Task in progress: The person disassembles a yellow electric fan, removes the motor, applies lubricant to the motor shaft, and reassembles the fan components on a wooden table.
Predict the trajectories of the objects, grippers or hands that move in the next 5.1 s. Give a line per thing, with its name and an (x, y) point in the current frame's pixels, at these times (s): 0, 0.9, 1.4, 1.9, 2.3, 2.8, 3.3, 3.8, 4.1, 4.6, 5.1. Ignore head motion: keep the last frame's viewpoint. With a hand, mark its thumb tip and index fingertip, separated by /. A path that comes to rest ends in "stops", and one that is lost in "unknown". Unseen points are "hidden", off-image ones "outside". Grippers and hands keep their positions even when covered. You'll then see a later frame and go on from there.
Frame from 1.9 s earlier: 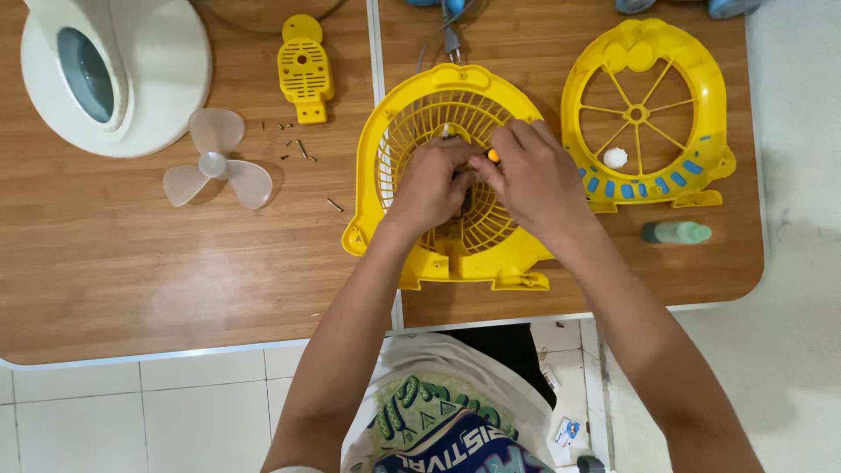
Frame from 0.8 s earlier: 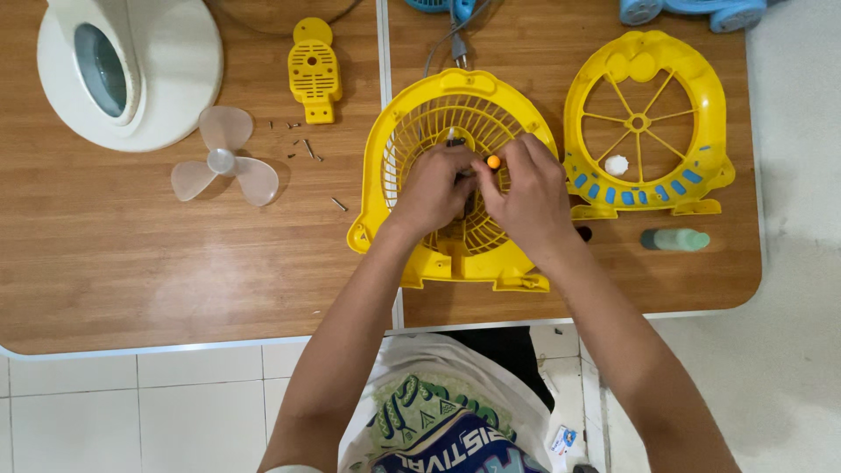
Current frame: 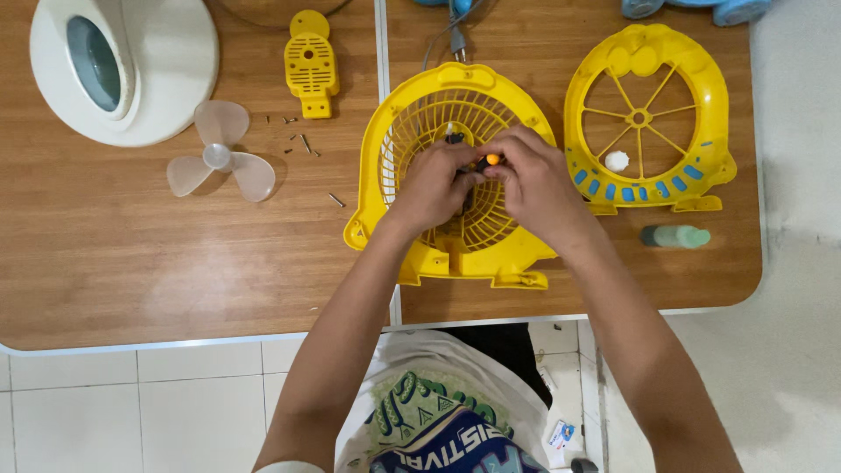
black and orange screwdriver: (486, 162) (488, 146) (638, 171) (637, 213) (635, 223) (645, 169) (453, 141) (456, 155) (456, 153) hidden hidden
green lubricant bottle: (675, 236) (675, 236) (675, 236) (675, 236) (675, 237) (693, 174) (486, 139) (479, 146) (478, 151) (462, 161) (460, 145)
left hand: (476, 180)/(486, 160) (485, 169)/(488, 148) (623, 199)/(638, 166) (638, 234)/(659, 208) (641, 245)/(655, 215) (674, 198)/(687, 153) (490, 164)/(484, 116) (467, 166)/(473, 129) (454, 162)/(478, 126) (443, 151)/(452, 143) (450, 152)/(462, 144)
right hand: (496, 166)/(486, 150) (499, 167)/(525, 113) (682, 196)/(706, 165) (679, 256)/(715, 213) (663, 243)/(683, 220) (676, 191)/(722, 155) (516, 162)/(512, 106) (501, 167)/(500, 141) (499, 172)/(500, 147) (485, 188)/(483, 170) (485, 187)/(485, 174)

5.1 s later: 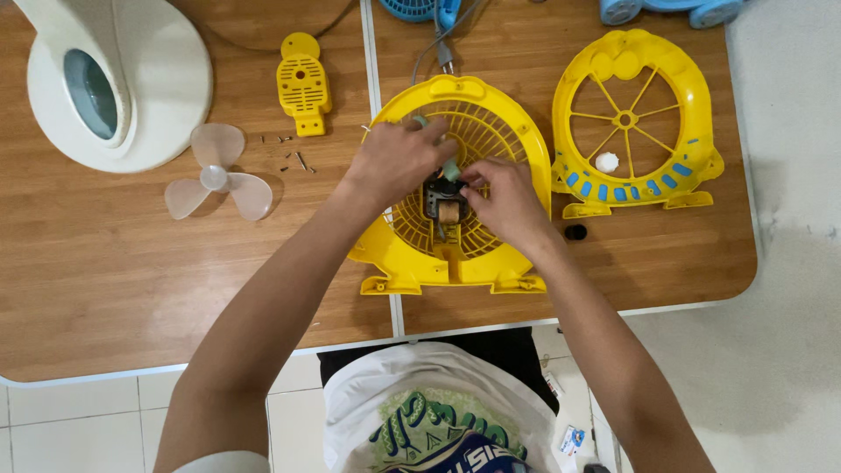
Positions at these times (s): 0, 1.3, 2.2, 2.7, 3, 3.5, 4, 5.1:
black and orange screwdriver: hidden hidden (447, 152) (517, 152) (581, 178) (613, 211) hidden (643, 218)
green lubricant bottle: (438, 151) (428, 142) (472, 138) (542, 138) (602, 169) (621, 210) (600, 221) (615, 234)
black bottle cap: (576, 233) (576, 233) (576, 233) (576, 233) (576, 233) hidden hidden (673, 235)
left hand: (428, 159)/(439, 151) (432, 160)/(440, 153) (460, 168)/(469, 128) (542, 171)/(541, 117) (599, 201)/(609, 152) (610, 225)/(626, 192) (573, 209)/(575, 209) (644, 242)/(664, 212)
right hand: (464, 190)/(463, 178) (460, 187)/(457, 178) (485, 165)/(490, 132) (540, 170)/(556, 129) (597, 194)/(614, 165) (622, 224)/(647, 204) (606, 231)/(630, 214) (651, 246)/(675, 221)

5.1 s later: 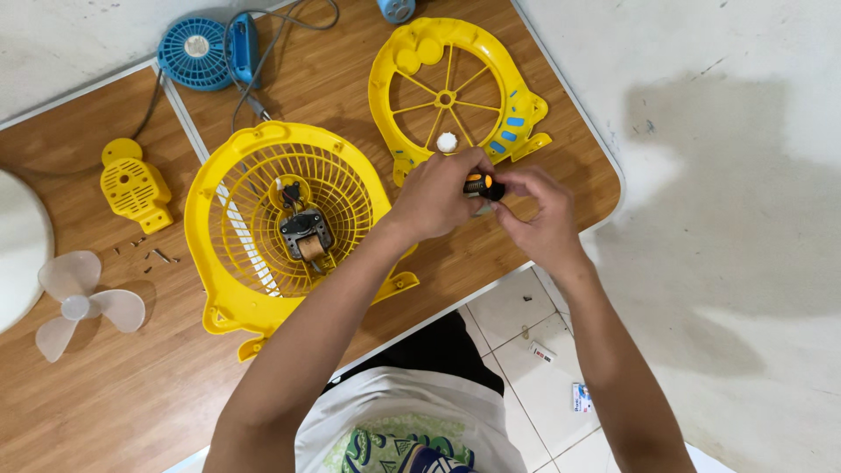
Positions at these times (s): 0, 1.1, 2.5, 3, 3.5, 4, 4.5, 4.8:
black and orange screwdriver: (474, 185) (471, 192) (471, 196) (472, 195) (469, 195) (472, 193) (493, 192) (490, 186)
green lubricant bottle: (484, 204) (480, 207) (480, 205) (479, 206) (478, 205) (484, 205) (544, 178) (546, 173)
black bottle cap: (494, 191) (488, 199) (488, 201) (490, 201) (488, 200) (493, 200) (559, 167) (556, 166)
left hand: (486, 204)/(487, 172) (480, 217)/(481, 192) (480, 221)/(484, 191) (477, 219)/(483, 191) (480, 219)/(483, 190) (476, 217)/(483, 191) (501, 209)/(503, 180) (499, 200)/(500, 174)
right hand: (494, 205)/(497, 176) (490, 213)/(490, 187) (482, 217)/(492, 185) (488, 217)/(489, 190) (486, 214)/(491, 190) (482, 217)/(494, 196) (535, 183)/(556, 168) (531, 185)/(558, 167)

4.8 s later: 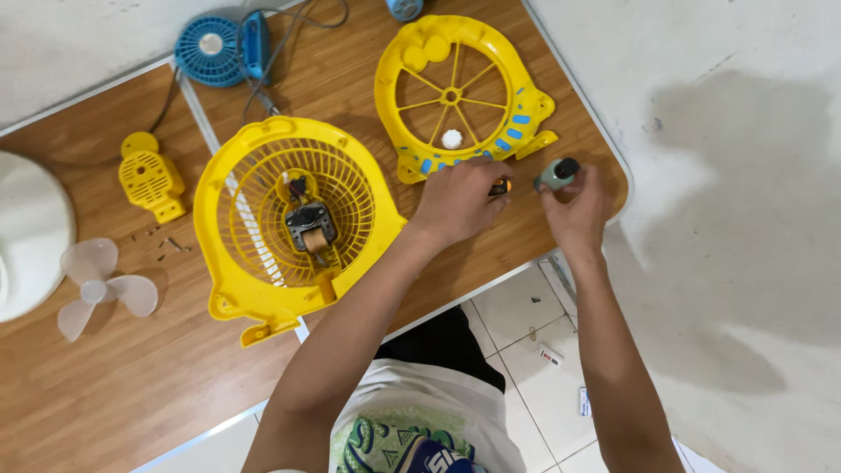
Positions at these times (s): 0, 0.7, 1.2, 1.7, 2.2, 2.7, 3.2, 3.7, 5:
black and orange screwdriver: (498, 188) (333, 185) (426, 185) (497, 191) (490, 189) (305, 208) (242, 234) (228, 237) (164, 240)
green lubricant bottle: (556, 176) (525, 190) (516, 196) (542, 191) (529, 203) stops
black bottle cap: (566, 168) (519, 188) (490, 200) (554, 183) (539, 196) stops
yellow fan housing with motor: (300, 225) (300, 225) (300, 225) (300, 225) (300, 225) (300, 225) (311, 228) (280, 236) (210, 268)
left hand: (507, 202)/(508, 176) (358, 188)/(349, 168) (438, 196)/(434, 175) (507, 200)/(506, 185) (500, 200)/(500, 183) (320, 213)/(310, 198) (247, 236)/(234, 233) (228, 243)/(217, 235) (179, 231)/(155, 222)
right hand: (541, 188)/(569, 170) (464, 185)/(479, 140) (516, 212)/(507, 184) (537, 199)/(548, 173) (549, 202)/(586, 172) (360, 212)/(347, 176) (388, 176)/(380, 134) (327, 215)/(311, 194) (195, 209)/(167, 188)

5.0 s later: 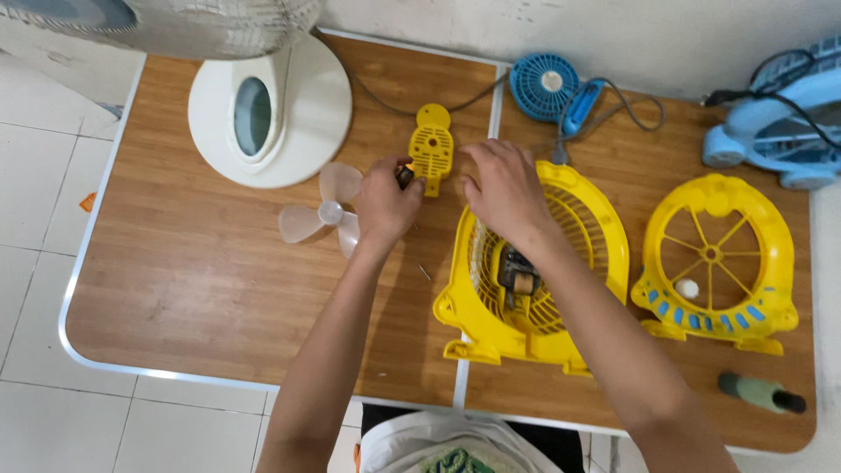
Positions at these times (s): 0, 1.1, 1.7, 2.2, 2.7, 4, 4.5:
black and orange screwdriver: (403, 176) (425, 147) (473, 199) (472, 206) stops
yellow slotted motor cover: (431, 148) (476, 151) (503, 194) (503, 196) (499, 194) stops
left hand: (421, 178)/(408, 157) (463, 141)/(444, 159) (504, 198)/(475, 183) (502, 205)/(476, 187) stops
right hand: (467, 178)/(464, 149) (497, 195)/(495, 121) (530, 245)/(524, 238) (535, 246)/(526, 241) (520, 241)/(526, 242) (529, 250)/(524, 244) (516, 243)/(525, 247)

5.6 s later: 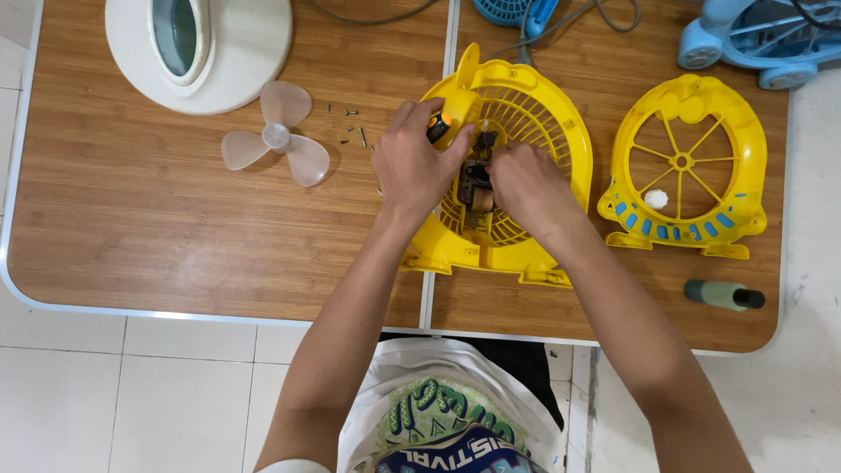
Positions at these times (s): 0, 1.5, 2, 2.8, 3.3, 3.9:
right hand: (498, 173)/(505, 173) (489, 167)/(501, 171) (493, 177)/(500, 170) (493, 179)/(492, 170) (504, 198)/(497, 186) (525, 215)/(488, 180)

